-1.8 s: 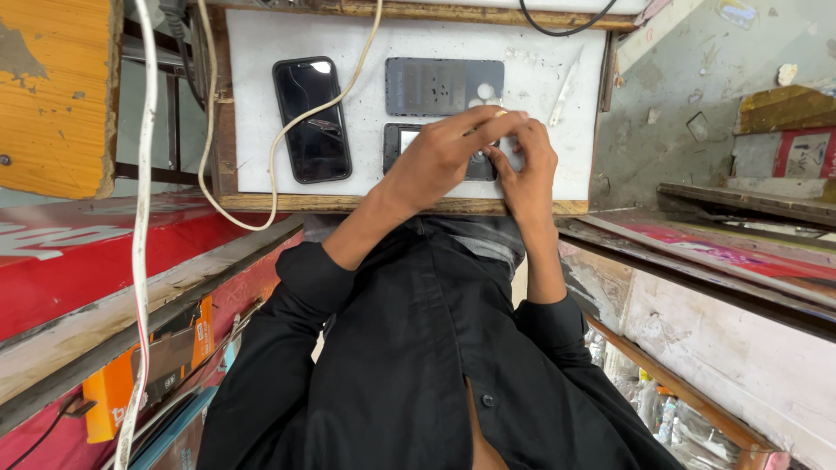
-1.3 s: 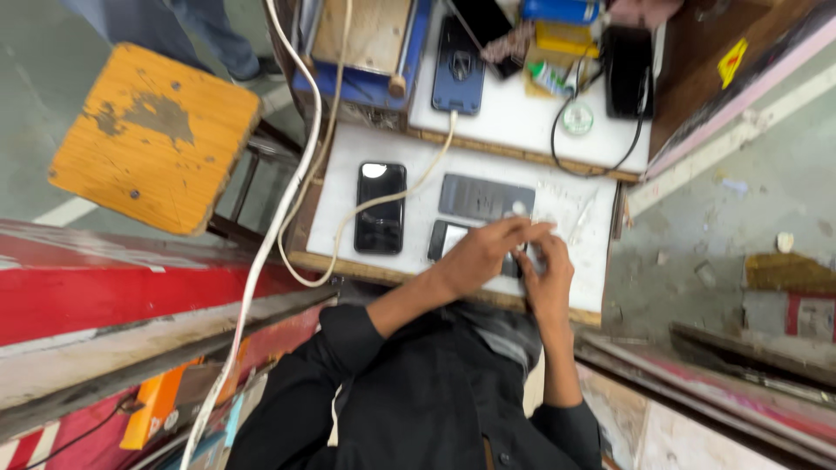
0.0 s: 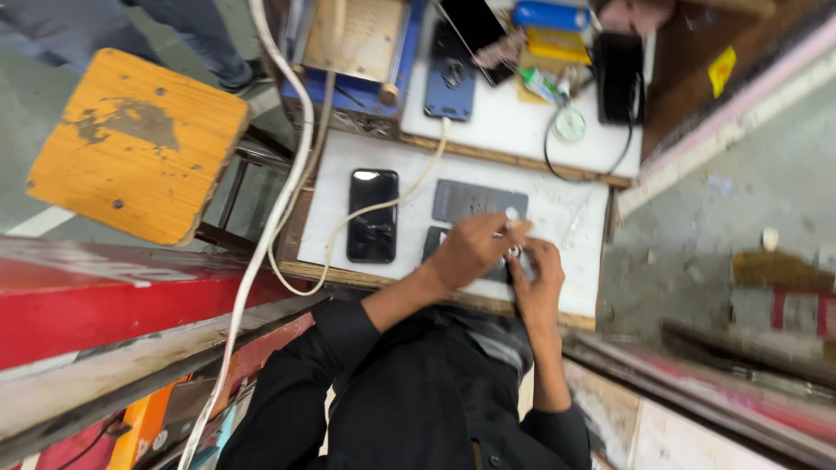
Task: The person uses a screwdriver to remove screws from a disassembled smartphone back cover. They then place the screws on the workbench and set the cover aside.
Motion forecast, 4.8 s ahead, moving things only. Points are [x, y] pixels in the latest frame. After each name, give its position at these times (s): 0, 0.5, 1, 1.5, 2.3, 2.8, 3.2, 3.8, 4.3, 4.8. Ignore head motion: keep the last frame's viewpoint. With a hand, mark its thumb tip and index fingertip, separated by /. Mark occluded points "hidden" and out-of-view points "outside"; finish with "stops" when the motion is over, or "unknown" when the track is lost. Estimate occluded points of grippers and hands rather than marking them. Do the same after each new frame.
small gold precision screwdriver: hidden [511, 216] [494, 210] [508, 223] [451, 214] [491, 243] hidden hidden hidden [488, 232]
left hand: [510, 242]/[534, 221] [494, 238]/[532, 216] [502, 238]/[517, 209] [502, 236]/[521, 200] [463, 221]/[447, 181] [487, 244]/[504, 214] [491, 254]/[534, 239] [496, 259]/[530, 233] [503, 246]/[527, 223] [501, 247]/[524, 216]
right hand: [511, 255]/[522, 244] [502, 260]/[510, 242] [501, 256]/[508, 240] [499, 255]/[501, 240] [492, 209]/[479, 191] [507, 270]/[518, 247] [505, 268]/[520, 250] [505, 265]/[519, 246] [511, 262]/[518, 242] [500, 259]/[506, 239]

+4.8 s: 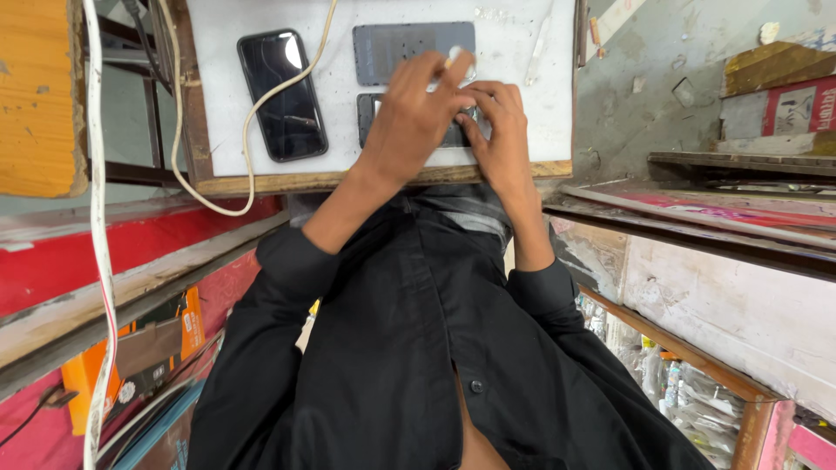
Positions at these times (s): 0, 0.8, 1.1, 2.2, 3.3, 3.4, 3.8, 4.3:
small gold precision screwdriver: [435, 86] [439, 93] [441, 96] [397, 74] [468, 116] [453, 105] hidden hidden
left hand: [455, 102]/[472, 53] [461, 109]/[468, 61] [459, 108]/[459, 55] [417, 86]/[388, 36] [447, 135]/[489, 105] [459, 130]/[486, 101] [473, 117]/[490, 80] [469, 123]/[490, 77]
right hand: [461, 120]/[462, 93] [461, 121]/[461, 93] [463, 124]/[457, 95] [448, 81]/[443, 70] [483, 121]/[489, 100] [476, 121]/[486, 100] [484, 124]/[492, 108] [476, 123]/[484, 105]

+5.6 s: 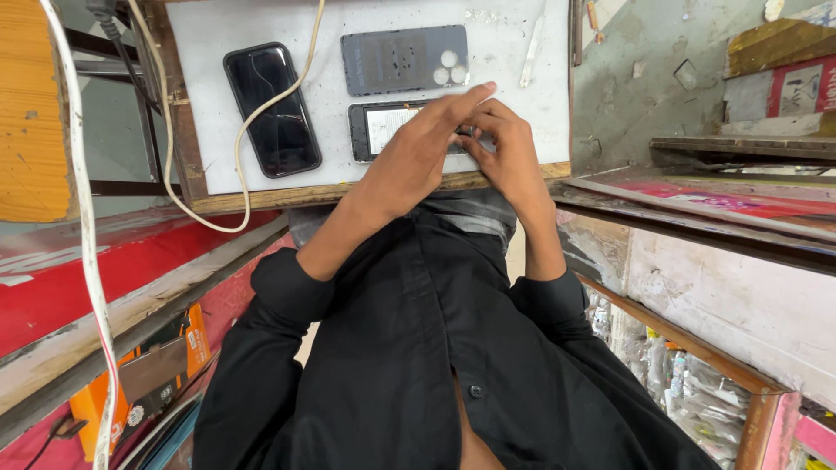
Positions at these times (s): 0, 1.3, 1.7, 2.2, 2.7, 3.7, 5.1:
small gold precision screwdriver: hidden [432, 132] [454, 131] hidden hidden hidden [463, 117]
left hand: [454, 137]/[481, 87] [427, 143]/[442, 90] [433, 156]/[482, 118] [463, 142]/[484, 114] [453, 154]/[477, 112] [461, 150]/[482, 112] [449, 139]/[473, 81]
right hand: [458, 141]/[460, 118] [471, 117]/[479, 83] [477, 127]/[480, 96] [477, 130]/[476, 103] [475, 130]/[474, 102] [461, 153]/[465, 135] [453, 155]/[454, 129]

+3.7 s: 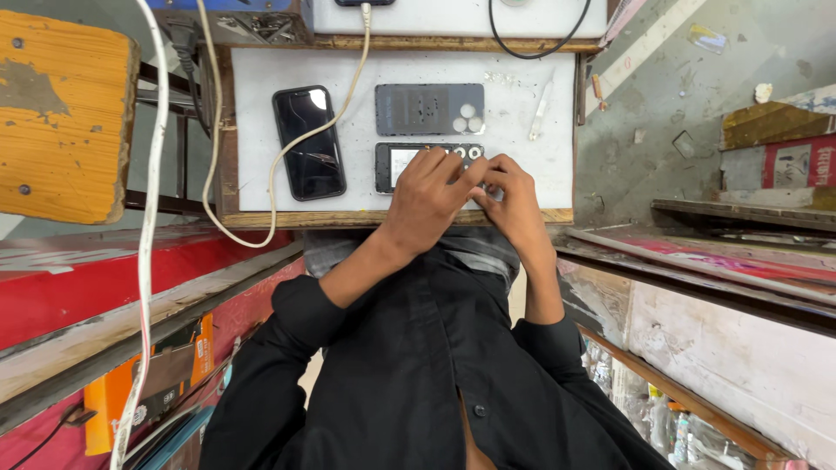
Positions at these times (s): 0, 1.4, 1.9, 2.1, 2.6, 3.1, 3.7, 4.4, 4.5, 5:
small gold precision screwdriver: hidden [476, 160] [452, 166] [444, 162] [404, 136] [475, 169] hidden hidden hidden hidden
left hand: [472, 191]/[494, 157] [462, 179]/[488, 129] [462, 182]/[470, 126] [456, 173]/[453, 122] [419, 144]/[393, 93] [475, 182]/[492, 131] [473, 194]/[510, 168] [492, 205]/[523, 186] [498, 202]/[525, 180] [487, 203]/[517, 180]
right hand: [471, 195]/[476, 179] [463, 196]/[466, 172] [462, 193]/[464, 174] [454, 184]/[462, 178] [457, 114]/[444, 98] [489, 172]/[494, 152] [492, 172]/[491, 153] [491, 174]/[492, 154] [496, 176]/[493, 145] [493, 176]/[485, 146]

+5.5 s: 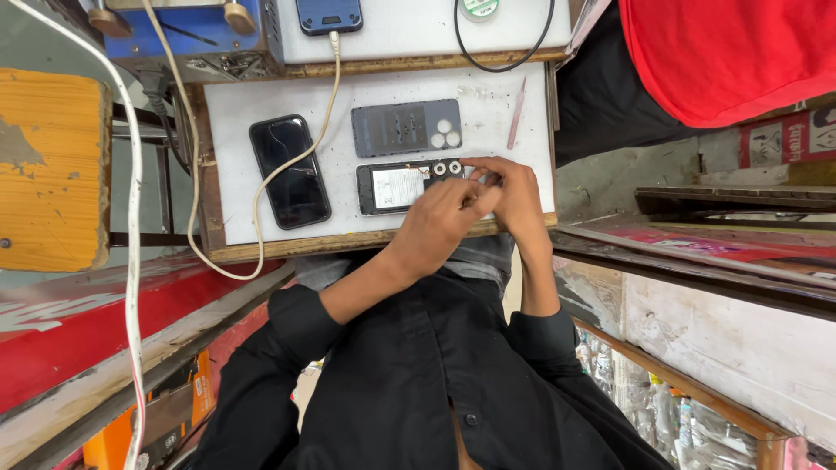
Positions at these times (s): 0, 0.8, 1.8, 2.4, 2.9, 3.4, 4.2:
small gold precision screwdriver: hidden hidden hidden hidden [412, 163] [385, 150] [458, 158]
left hand: [474, 215]/[497, 193] [470, 219]/[500, 192] [463, 206]/[497, 173] [456, 209]/[493, 169] [427, 169]/[403, 127] [399, 156]/[369, 113] [446, 187]/[485, 147]
right hand: [475, 189]/[466, 162] [476, 191]/[465, 160] [479, 195]/[478, 181] [472, 203]/[477, 186] [448, 180]/[446, 169] [458, 138]/[451, 118] [461, 205]/[468, 176]

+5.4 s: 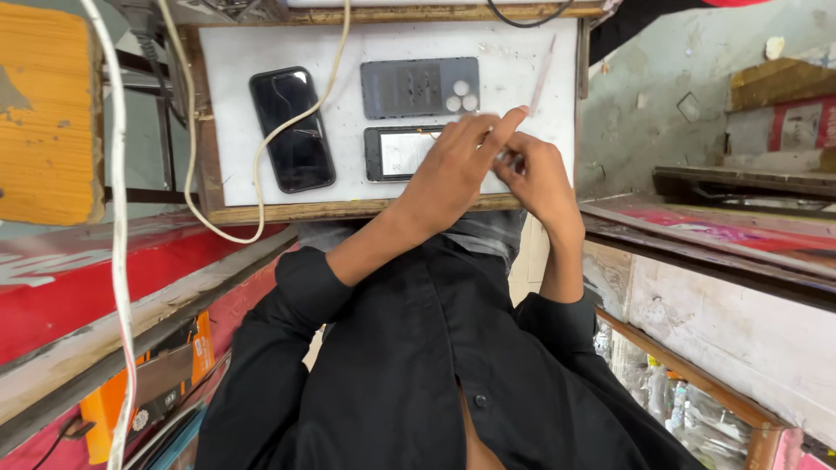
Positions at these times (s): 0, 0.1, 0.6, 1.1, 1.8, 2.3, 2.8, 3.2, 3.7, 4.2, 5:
small gold precision screwdriver: hidden hidden hidden hidden [486, 125] hidden hidden hidden hidden [422, 106] [468, 107]
left hand: [483, 154]/[512, 107] [486, 148]/[511, 96] [483, 149]/[526, 113] [482, 148]/[513, 110] [471, 142]/[502, 96] [489, 129]/[494, 84] [482, 136]/[497, 88] [487, 145]/[509, 97] [474, 144]/[505, 89] [438, 112]/[413, 57] [461, 122]/[478, 65]
right hand: [496, 167]/[498, 150] [499, 151]/[495, 130] [494, 137]/[486, 120] [485, 157]/[483, 128] [484, 156]/[480, 119] [481, 152]/[482, 127] [528, 97]/[523, 91] [585, 7]/outside [502, 157]/[498, 138] [457, 123]/[455, 114] [497, 153]/[502, 139]

